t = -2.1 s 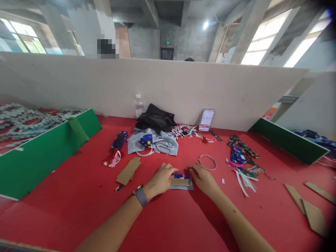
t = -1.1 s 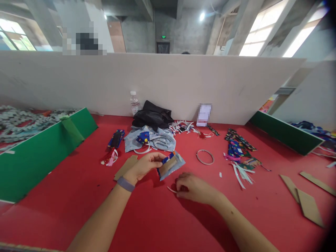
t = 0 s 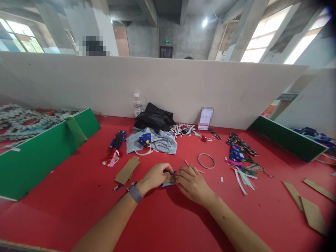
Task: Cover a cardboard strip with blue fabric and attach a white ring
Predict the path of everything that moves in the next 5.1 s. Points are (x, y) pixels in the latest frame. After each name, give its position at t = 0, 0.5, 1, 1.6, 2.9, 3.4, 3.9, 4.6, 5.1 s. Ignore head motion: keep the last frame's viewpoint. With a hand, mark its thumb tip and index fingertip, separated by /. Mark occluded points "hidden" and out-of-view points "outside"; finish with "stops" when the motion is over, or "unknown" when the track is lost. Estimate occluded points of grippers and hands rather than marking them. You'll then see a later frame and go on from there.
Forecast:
left hand: (167, 174)/(173, 173) (166, 174)/(172, 177) (165, 191)/(164, 185) (162, 187)/(162, 185) (163, 180)/(161, 181) (162, 179)/(160, 182) (162, 181)/(162, 179) (169, 189)/(170, 194) (166, 186)/(172, 191)

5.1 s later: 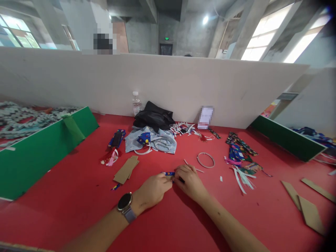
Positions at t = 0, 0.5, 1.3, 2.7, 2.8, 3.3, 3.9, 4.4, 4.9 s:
left hand: (166, 186)/(171, 190) (166, 185)/(168, 191) (167, 184)/(170, 189) (169, 188)/(174, 190) (169, 188)/(173, 190) (171, 186)/(178, 184) (182, 203)/(183, 186) (184, 208)/(187, 189) (172, 189)/(179, 182)
right hand: (175, 178)/(176, 181) (181, 186)/(185, 180) (180, 177)/(183, 180) (179, 177)/(180, 177) (179, 178)/(180, 178) (180, 175)/(182, 177) (182, 174)/(184, 177) (183, 174)/(184, 177) (180, 182)/(180, 178)

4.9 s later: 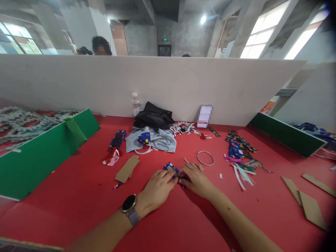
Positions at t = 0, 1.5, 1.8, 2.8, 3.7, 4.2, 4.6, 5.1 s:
black bookmark with red tassel: (118, 140) (118, 140) (118, 140) (118, 140) (117, 136) (145, 141) (147, 145) (153, 150)
left hand: (172, 186)/(179, 180) (168, 178)/(176, 171) (166, 177)/(175, 172) (173, 180)/(174, 168) (118, 141)/(115, 135) (144, 144)/(149, 144) (141, 147)/(149, 148) (152, 157)/(150, 145)
right hand: (180, 180)/(180, 176) (186, 175)/(182, 176) (181, 179)/(176, 173) stops

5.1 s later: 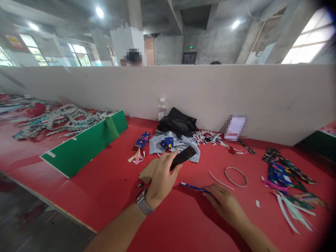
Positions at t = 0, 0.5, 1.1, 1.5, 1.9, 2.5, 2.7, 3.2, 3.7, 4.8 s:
black bookmark with red tassel: (182, 157) (178, 158) (177, 153) (179, 155) (181, 157) (183, 158) (183, 159) (184, 160) (183, 159) (145, 138)
left hand: (179, 164)/(178, 151) (178, 160)/(177, 158) (176, 157)/(177, 155) (179, 160)/(176, 157) (181, 163)/(180, 156) (182, 166)/(181, 166) (182, 166)/(179, 163) (183, 167)/(183, 164) (181, 166)/(181, 160) (147, 141)/(143, 140)

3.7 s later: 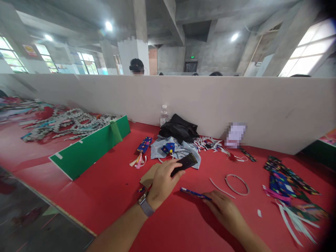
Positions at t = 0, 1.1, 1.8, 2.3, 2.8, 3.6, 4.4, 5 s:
blue fabric-covered cardboard strip: (196, 194) (196, 194) (200, 189) (200, 188) (196, 209) (188, 186) (190, 185) (195, 192)
black bookmark with red tassel: (184, 165) (147, 143) (148, 146) stops
thin whitish tape ring: (237, 185) (237, 185) (237, 185) (237, 185) (237, 185) (218, 180) (208, 185) (210, 184)
left hand: (182, 171)/(182, 166) (149, 145)/(145, 145) (201, 190)/(197, 186) (200, 190)/(195, 187) (206, 198)/(205, 201) (197, 182)/(198, 181) (199, 188)/(198, 190) (201, 192)/(201, 194)
right hand: (206, 200)/(201, 198) (206, 199)/(201, 198) (211, 192)/(206, 188) (215, 187)/(212, 191) (207, 196)/(207, 204) (222, 192)/(219, 192) (210, 198)/(208, 199) (211, 198)/(209, 199)

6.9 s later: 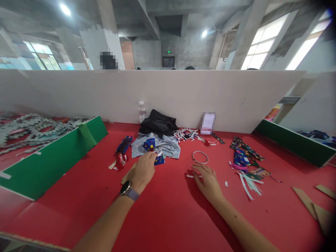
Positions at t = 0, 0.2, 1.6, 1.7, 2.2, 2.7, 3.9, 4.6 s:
blue fabric-covered cardboard strip: (159, 160) (159, 164) (169, 169) (175, 177) (167, 176) (177, 181) (176, 181) (179, 186)
white tape roll: (171, 162) (176, 164) (183, 180) (184, 182) (185, 180) (185, 184) stops
left hand: (152, 163)/(158, 158) (165, 164)/(168, 166) (177, 173)/(177, 175) (181, 179)/(181, 182) (175, 176)/(175, 179) (182, 182)/(178, 186) (182, 180)/(177, 187) (184, 188)/(184, 185)
right hand: (196, 173)/(192, 167) (193, 174)/(191, 165) (191, 181)/(192, 187) (188, 183)/(190, 189) (197, 182)/(193, 186) (186, 185)/(182, 187) (188, 185)/(188, 187) (185, 188)/(188, 189)

